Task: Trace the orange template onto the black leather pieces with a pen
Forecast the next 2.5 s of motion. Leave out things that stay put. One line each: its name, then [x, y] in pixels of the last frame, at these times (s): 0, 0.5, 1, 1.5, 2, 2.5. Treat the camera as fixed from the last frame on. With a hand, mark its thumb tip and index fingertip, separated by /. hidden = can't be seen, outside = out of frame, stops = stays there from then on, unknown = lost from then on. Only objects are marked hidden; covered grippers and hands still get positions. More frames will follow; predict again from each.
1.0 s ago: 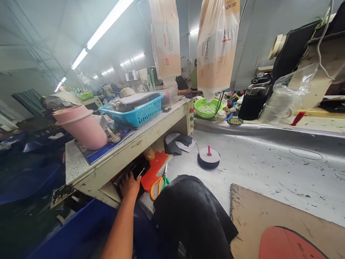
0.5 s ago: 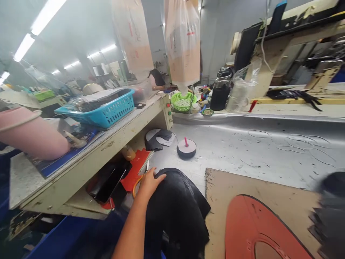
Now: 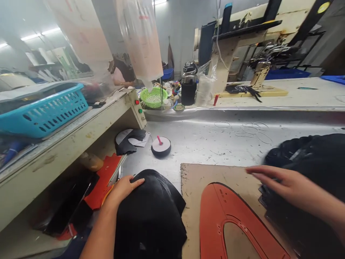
small stack of black leather pieces: [150, 214] [126, 216] [143, 208] [147, 174] hidden hidden
left hand: [145, 179]/[138, 180] [115, 197]/[112, 185] [132, 182]/[128, 174] [176, 167]/[175, 161] [284, 173]/[266, 162] outside/[335, 173]
right hand: [249, 173]/[242, 171] [172, 205]/[177, 203] [198, 204]/[193, 205] outside outside outside

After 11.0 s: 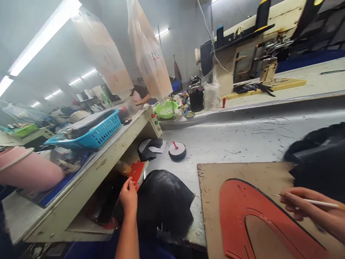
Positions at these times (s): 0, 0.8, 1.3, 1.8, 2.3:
orange template: [246, 202] [242, 189] [241, 187] [240, 188] [241, 172]
white pen: hidden [286, 209] [283, 205] [284, 206] [276, 187]
left hand: [132, 179]/[132, 178] [238, 198]/[231, 184] [229, 187]/[228, 177] [235, 200]/[232, 185] [234, 181]/[232, 170]

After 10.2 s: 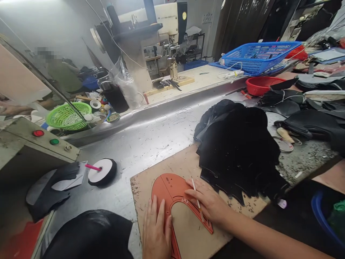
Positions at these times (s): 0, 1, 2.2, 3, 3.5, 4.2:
white pen: [196, 193] [201, 193] [178, 213] [190, 191] [194, 203] [191, 257]
left hand: [166, 217]/[164, 199] [170, 218]/[162, 199] [174, 222]/[162, 200] [173, 220]/[162, 198] [167, 216]/[164, 198] [167, 217]/[164, 200]
right hand: [195, 198]/[186, 194] [190, 195]/[181, 188] [173, 217]/[172, 218] [186, 194]/[187, 197] [188, 210]/[185, 212] outside

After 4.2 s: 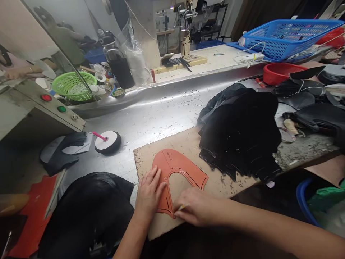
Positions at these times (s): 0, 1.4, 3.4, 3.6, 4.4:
white pen: [181, 209] hidden hidden hidden [187, 167]
black U-shaped leather piece: hidden hidden [180, 173] [172, 168] [168, 154]
left hand: [163, 182]/[162, 169] [161, 185]/[160, 173] [160, 161]/[157, 154] [159, 156]/[155, 150] [161, 186]/[159, 170]
right hand: [177, 210]/[176, 214] [176, 155]/[177, 152] unknown

